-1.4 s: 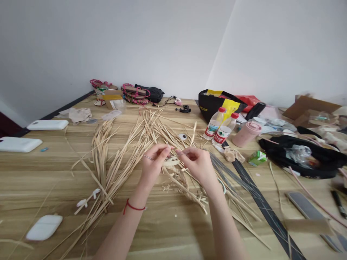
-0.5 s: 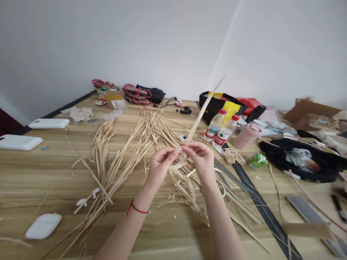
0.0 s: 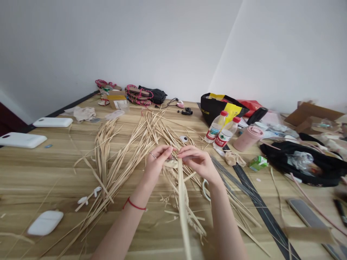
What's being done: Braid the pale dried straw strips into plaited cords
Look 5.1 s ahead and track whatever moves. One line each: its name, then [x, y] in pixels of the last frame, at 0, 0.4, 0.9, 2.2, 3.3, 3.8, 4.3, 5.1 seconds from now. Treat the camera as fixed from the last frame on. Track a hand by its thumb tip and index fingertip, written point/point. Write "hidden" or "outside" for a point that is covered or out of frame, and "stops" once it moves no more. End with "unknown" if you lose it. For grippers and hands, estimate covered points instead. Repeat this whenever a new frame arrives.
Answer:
partly braided pale straw piece: [183, 189] [183, 189] [181, 186] [178, 185] [167, 157] stops
left hand: [173, 149]/[175, 150] [172, 148]/[173, 149] [168, 146]/[168, 147] [169, 146]/[169, 148] [142, 141]/[144, 141] [152, 145]/[155, 145] [147, 144]/[149, 145] [152, 144]/[154, 144]
right hand: [184, 160]/[178, 158] [179, 167]/[180, 147] [171, 163]/[188, 133] [173, 156]/[182, 134] [187, 172]/[178, 165] [163, 158]/[165, 157] [154, 181]/[162, 179] [158, 163]/[162, 166]

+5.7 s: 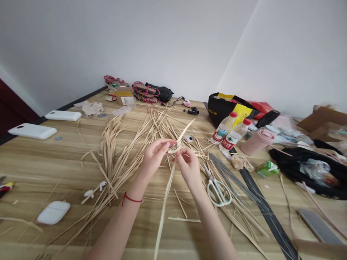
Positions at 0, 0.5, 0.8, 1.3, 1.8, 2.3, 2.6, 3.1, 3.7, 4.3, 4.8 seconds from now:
partly braided pale straw piece: [182, 149] [181, 151] [183, 152] [183, 147] [187, 144] [188, 141] [189, 143] [189, 139] [192, 140] [193, 142] [193, 146]
left hand: [171, 145]/[174, 142] [175, 153]/[179, 139] [171, 156]/[173, 148] [169, 153]/[167, 150] [172, 149]/[170, 148] [169, 146]/[169, 148] [172, 146]/[169, 147] [173, 146]/[169, 146] [170, 148]/[168, 146] stops
right hand: [176, 153]/[179, 157] [171, 158]/[175, 158] [172, 163]/[172, 164] [172, 166]/[174, 168] [175, 166]/[176, 167] [176, 165]/[179, 168] [177, 162]/[178, 163] [178, 159]/[179, 163] [176, 159]/[172, 159] [174, 161]/[171, 157] [176, 156]/[175, 159]

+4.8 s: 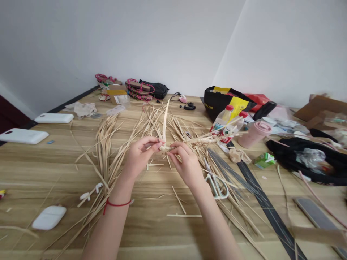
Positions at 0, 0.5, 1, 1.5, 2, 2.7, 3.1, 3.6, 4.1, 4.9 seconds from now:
left hand: [163, 144]/[162, 143] [162, 142]/[162, 141] [163, 149]/[165, 144] [161, 145]/[161, 142] [164, 149]/[165, 147] [165, 149]/[164, 146] [168, 148]/[166, 146] [175, 152]/[173, 150] [170, 147]/[169, 150] [165, 143]/[164, 144]
right hand: [170, 154]/[169, 156] [173, 155]/[170, 157] [173, 157]/[170, 158] [168, 158]/[166, 159] [173, 160]/[169, 160] [171, 161]/[171, 163] [174, 160]/[174, 163] [177, 158]/[177, 162] [177, 160]/[179, 164] [177, 159]/[175, 160]

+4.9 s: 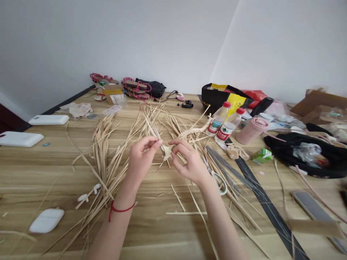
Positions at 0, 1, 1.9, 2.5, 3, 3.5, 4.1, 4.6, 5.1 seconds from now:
partly braided pale straw piece: [184, 134] [187, 134] [186, 134] [186, 134] [178, 126] [177, 127] [181, 132] stops
left hand: [162, 142]/[161, 144] [169, 147]/[170, 143] [168, 146]/[169, 144] [167, 145]/[165, 145] [155, 138]/[154, 139] [156, 138]/[155, 139] [162, 141]/[161, 141] stops
right hand: [174, 157]/[173, 159] [177, 156]/[174, 159] [179, 159]/[178, 161] [178, 158]/[178, 162] [177, 149]/[176, 141] [171, 147]/[177, 144] [173, 146]/[178, 152] [173, 146]/[180, 150] [171, 148]/[178, 149]

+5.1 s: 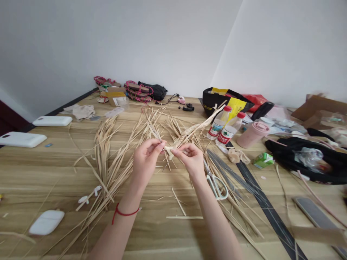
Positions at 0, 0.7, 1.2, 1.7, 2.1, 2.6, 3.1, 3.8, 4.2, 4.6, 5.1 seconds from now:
partly braided pale straw piece: [183, 137] [181, 143] [177, 144] [180, 141] [183, 140] [185, 139] [186, 139] [187, 137] [188, 139] [187, 137] [183, 137]
left hand: [167, 143]/[165, 144] [160, 147]/[173, 146] [161, 152]/[170, 151] [156, 145]/[143, 125] [150, 137]/[158, 140] [161, 150]/[164, 148] [159, 151]/[167, 154] [167, 154]/[165, 150] [143, 134]/[158, 152] [164, 148]/[166, 144] [161, 154]/[164, 152]
right hand: [172, 151]/[180, 152] [180, 150]/[185, 156] [179, 155]/[184, 159] [175, 159]/[182, 159] [173, 158]/[182, 160] [173, 155]/[182, 158] [178, 153]/[184, 156] [177, 151]/[186, 154] [176, 151]/[183, 156] [175, 153]/[183, 157] [174, 155]/[183, 157]

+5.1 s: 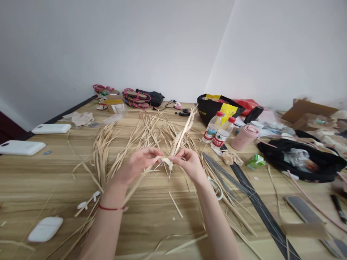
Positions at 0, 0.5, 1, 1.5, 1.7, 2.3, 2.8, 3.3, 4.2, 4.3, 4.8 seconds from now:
partly braided pale straw piece: [178, 142] [177, 145] [174, 147] [174, 149] [175, 147] [175, 149] [169, 154] [177, 145] [187, 146] [188, 146] [192, 146]
left hand: [158, 158]/[161, 156] [167, 158]/[166, 150] [178, 158]/[176, 154] [173, 156]/[167, 158] [171, 158]/[168, 152] [161, 158]/[164, 158] [156, 153]/[157, 144] [138, 144]/[144, 138] [151, 151]/[149, 148] [153, 154]/[150, 153] [154, 163]/[149, 165]
right hand: [169, 158]/[178, 160] [175, 156]/[181, 160] [179, 157]/[182, 160] [175, 159]/[180, 161] [176, 157]/[181, 159] [177, 156]/[181, 159] [173, 157]/[177, 162] [173, 154]/[180, 157] [180, 154]/[188, 155] [180, 155]/[189, 156] [185, 155]/[192, 155]

